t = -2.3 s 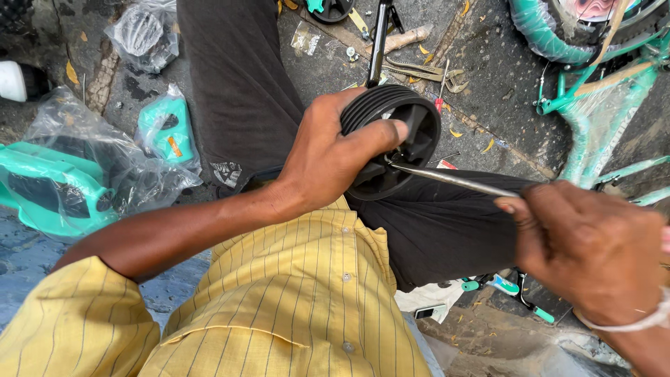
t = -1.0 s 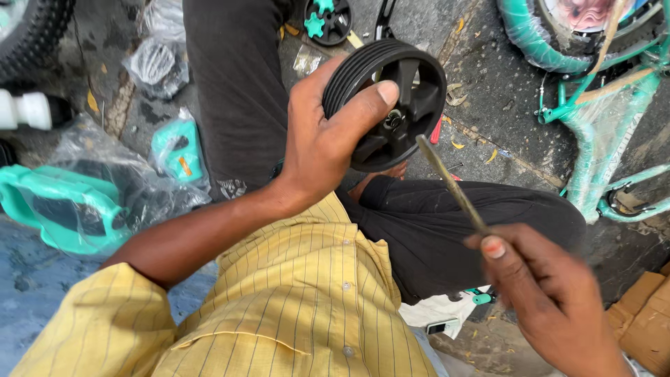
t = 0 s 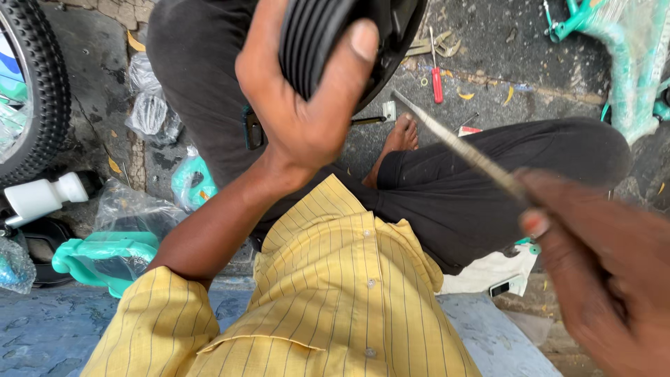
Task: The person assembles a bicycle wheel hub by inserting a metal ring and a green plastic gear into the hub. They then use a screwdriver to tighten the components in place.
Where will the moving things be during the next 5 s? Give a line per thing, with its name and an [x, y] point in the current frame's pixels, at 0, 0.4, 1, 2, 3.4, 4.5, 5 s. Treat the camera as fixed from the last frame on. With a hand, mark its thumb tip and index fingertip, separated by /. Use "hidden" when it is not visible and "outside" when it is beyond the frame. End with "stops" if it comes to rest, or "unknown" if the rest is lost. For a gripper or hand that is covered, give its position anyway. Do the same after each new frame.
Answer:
black training wheel with bracket: [354, 42] [366, 46] [374, 52] [366, 74] outside [338, 46] [363, 55]
long pink-handled screwdriver: [518, 191] [555, 128] [567, 123] [595, 123] hidden [497, 45] [497, 45]
pink-handled pliers: hidden hidden hidden hidden [590, 188] [398, 173] [397, 202]
left hand: [359, 30]/outside [369, 41]/outside [376, 51]/outside [355, 52]/[372, 43] [291, 2]/outside [337, 103]/[317, 44] [367, 127]/[321, 67]
right hand: [542, 224]/[527, 181] [572, 206]/[569, 132] [568, 186]/[583, 147] [627, 153]/[648, 124] [511, 167]/[524, 153] [494, 285]/[373, 222] [476, 311]/[408, 269]

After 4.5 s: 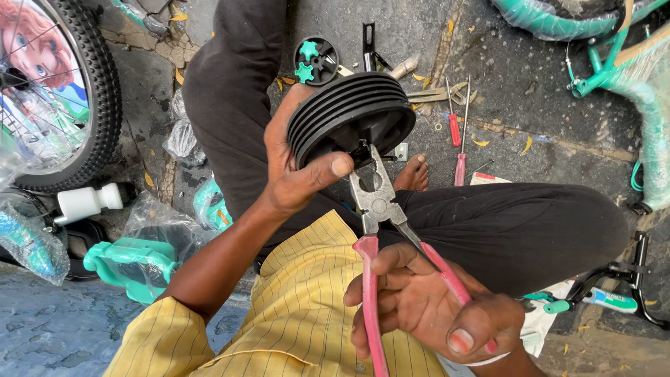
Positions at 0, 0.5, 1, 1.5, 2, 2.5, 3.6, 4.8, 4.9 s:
black training wheel with bracket: [352, 120] [363, 135] [364, 131] [305, 85] [290, 78] [263, 84] [396, 111] [423, 117] [424, 117]
pink-handled pliers: [385, 230] [391, 253] [393, 241] [451, 125] [454, 143] stops
green star-shaped hub cap: [305, 72] [305, 72] [305, 72] hidden hidden hidden [408, 121] [426, 139] [431, 136]
left hand: [345, 165]/[337, 116] [365, 189]/[335, 137] [355, 164]/[334, 102] [292, 59]/[304, 60] [265, 50]/[277, 57] [222, 70]/[223, 61] [364, 88]/[379, 109] [387, 110]/[400, 132] [386, 109]/[399, 135]
right hand: [467, 340]/[370, 267] [462, 366]/[402, 315] [449, 332]/[378, 264] [444, 134]/[453, 134] [357, 138]/[362, 126] [289, 92]/[295, 78] [396, 130]/[411, 103] [412, 153]/[442, 135] [416, 152]/[446, 134]

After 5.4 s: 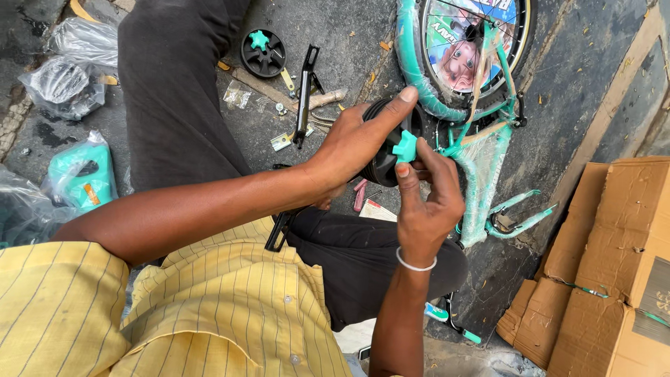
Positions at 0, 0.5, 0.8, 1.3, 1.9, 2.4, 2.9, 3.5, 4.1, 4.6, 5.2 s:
black training wheel with bracket: [392, 141] [384, 144] [395, 141] [393, 133] [34, 123] [35, 142] stops
green star-shaped hub cap: [405, 147] [400, 144] [405, 148] [392, 159] hidden hidden hidden hidden hidden hidden hidden
black training wheel: [263, 53] [263, 53] [263, 53] [263, 53] [263, 53] [265, 40] [288, 58] [334, 96] [360, 94] [379, 97] [285, 47]
black metal wheel bracket: [305, 95] [305, 95] [305, 95] [305, 95] [305, 95] [313, 83] [338, 147] [341, 152] [359, 148] [350, 181] [264, 112]
left hand: [408, 100]/[400, 138] [403, 98]/[399, 140] [418, 147]/[402, 132] [380, 173]/[369, 107] [59, 85]/outside [289, 68]/[287, 18] [295, 53]/[289, 47] [315, 85]/[328, 92] [340, 85]/[343, 91] [350, 97]/[354, 74] [288, 52]/[292, 76]
right hand: [399, 162]/[421, 140] [397, 162]/[413, 139] [409, 166]/[430, 139] [421, 176]/[425, 142] [327, 133]/[335, 132] [305, 116]/[315, 113] [353, 135]/[339, 132] [330, 139]/[330, 138] [351, 153]/[361, 124] [357, 147]/[352, 130] [367, 144]/[366, 143]

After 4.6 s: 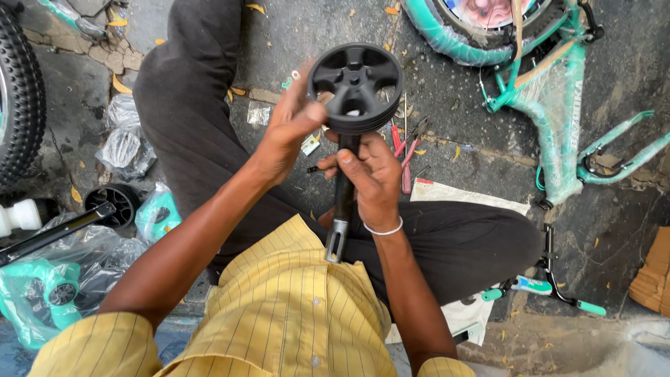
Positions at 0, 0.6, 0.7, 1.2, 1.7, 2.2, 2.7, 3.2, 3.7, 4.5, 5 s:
black training wheel: [355, 87] [255, 54] [259, 63] [299, 83] [324, 96] [321, 92] [305, 69] [317, 123] [318, 159] [321, 182] [294, 175]
black metal wheel bracket: [343, 188] [228, 96] [219, 83] [213, 63] [221, 105] [222, 97] [213, 12] [139, 49] [107, 164] [187, 196] [220, 184]
small metal washer ring: hidden hidden hidden hidden [348, 106] [340, 103] [325, 92] [341, 137] [344, 167] [343, 190] [307, 188]
metal cotter pin: hidden hidden hidden hidden hidden hidden hidden [347, 138] [337, 168] [334, 180] [302, 178]
left hand: [312, 101]/[322, 70] [262, 67]/[280, 88] [273, 77]/[284, 96] [309, 103]/[313, 118] [335, 127]/[333, 124] [331, 122]/[331, 128] [311, 100]/[317, 114] [323, 156]/[328, 175] [325, 193]/[328, 202] [318, 210]/[321, 224] [276, 195]/[295, 196]
right hand: [343, 149]/[337, 132] [394, 127]/[394, 126] [387, 141]/[388, 135] [377, 136]/[383, 133] [343, 101]/[344, 93] [407, 112]/[405, 108] [380, 145]/[387, 139] [358, 139]/[365, 132] [344, 176]/[346, 171] [347, 194]/[357, 175] [420, 131]/[421, 131]

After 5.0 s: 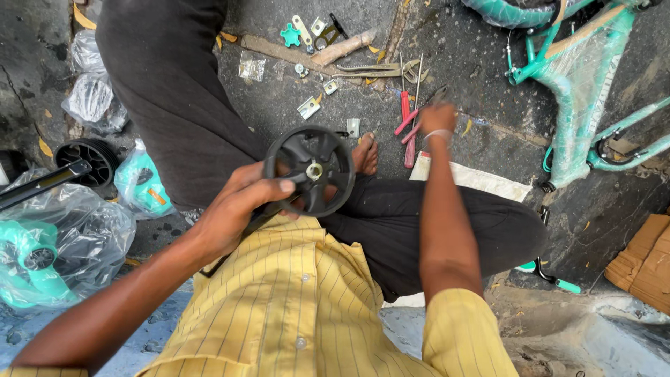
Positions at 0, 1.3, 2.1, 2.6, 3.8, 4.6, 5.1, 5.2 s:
long pink-handled screwdriver: [415, 118] [402, 148] [519, 162] [493, 203] [532, 179] [451, 138] [372, 153] [374, 145]
black training wheel: [310, 171] [261, 163] [296, 165] [297, 171] [282, 181] [288, 196] [301, 209] [304, 211]
black metal wheel bracket: [246, 230] hidden hidden hidden [180, 232] [190, 228] [196, 226] [197, 227]
small metal washer ring: [314, 171] [262, 163] [299, 166] [301, 172] [285, 184] [289, 196] [304, 214] [308, 215]
metal cotter pin: [314, 168] [261, 160] [300, 173] [302, 180] [284, 191] [288, 201] [302, 219] [306, 221]
left hand: [286, 187]/[304, 186] [265, 186]/[248, 149] [291, 216]/[284, 142] [285, 205]/[279, 140] [281, 204]/[264, 128] [275, 200]/[272, 133] [284, 267]/[290, 179] [288, 269]/[293, 180]
right hand: [433, 106]/[434, 106] [393, 147]/[397, 153] [660, 170]/[596, 173] outside/[591, 228] [585, 217]/[549, 183] [404, 205]/[413, 197] [341, 209]/[353, 197] [366, 202]/[371, 184]

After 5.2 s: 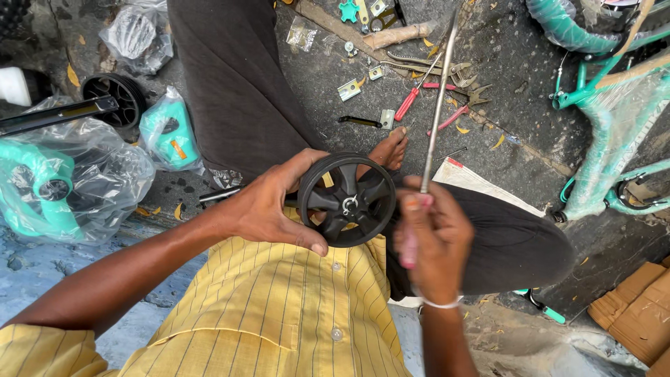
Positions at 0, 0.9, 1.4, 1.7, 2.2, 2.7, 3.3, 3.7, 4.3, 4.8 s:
long pink-handled screwdriver: [431, 147] [575, 281] [571, 283] [570, 280] [567, 275] [569, 276] [567, 277] [562, 279] [571, 261] [569, 251]
black training wheel: [347, 199] [365, 207] [368, 206] [368, 206] [366, 208] [366, 207] [365, 208] [365, 208] [378, 216] [377, 218]
black metal wheel bracket: [236, 194] [250, 211] [249, 214] [244, 217] [240, 218] [240, 218] [239, 219] [237, 220] [248, 220] [257, 221]
small metal washer ring: [350, 204] [370, 211] [372, 210] [373, 210] [372, 211] [373, 210] [372, 211] [374, 211] [385, 216] [383, 221]
metal cotter pin: [347, 209] [366, 217] [370, 217] [371, 216] [370, 218] [371, 216] [370, 218] [372, 218] [383, 221] [381, 227]
left hand: [323, 255]/[338, 165] [344, 269]/[355, 168] [349, 269]/[354, 168] [351, 270]/[354, 170] [353, 268]/[352, 170] [353, 267]/[351, 170] [353, 269]/[350, 172] [356, 269]/[352, 171] [370, 265]/[383, 190] [367, 271]/[381, 189]
right hand: [410, 202]/[415, 184] outside/[656, 311] outside/[642, 310] outside/[650, 312] outside/[660, 318] outside/[665, 326] outside/[662, 333] outside/[660, 345] outside/[664, 322] outside

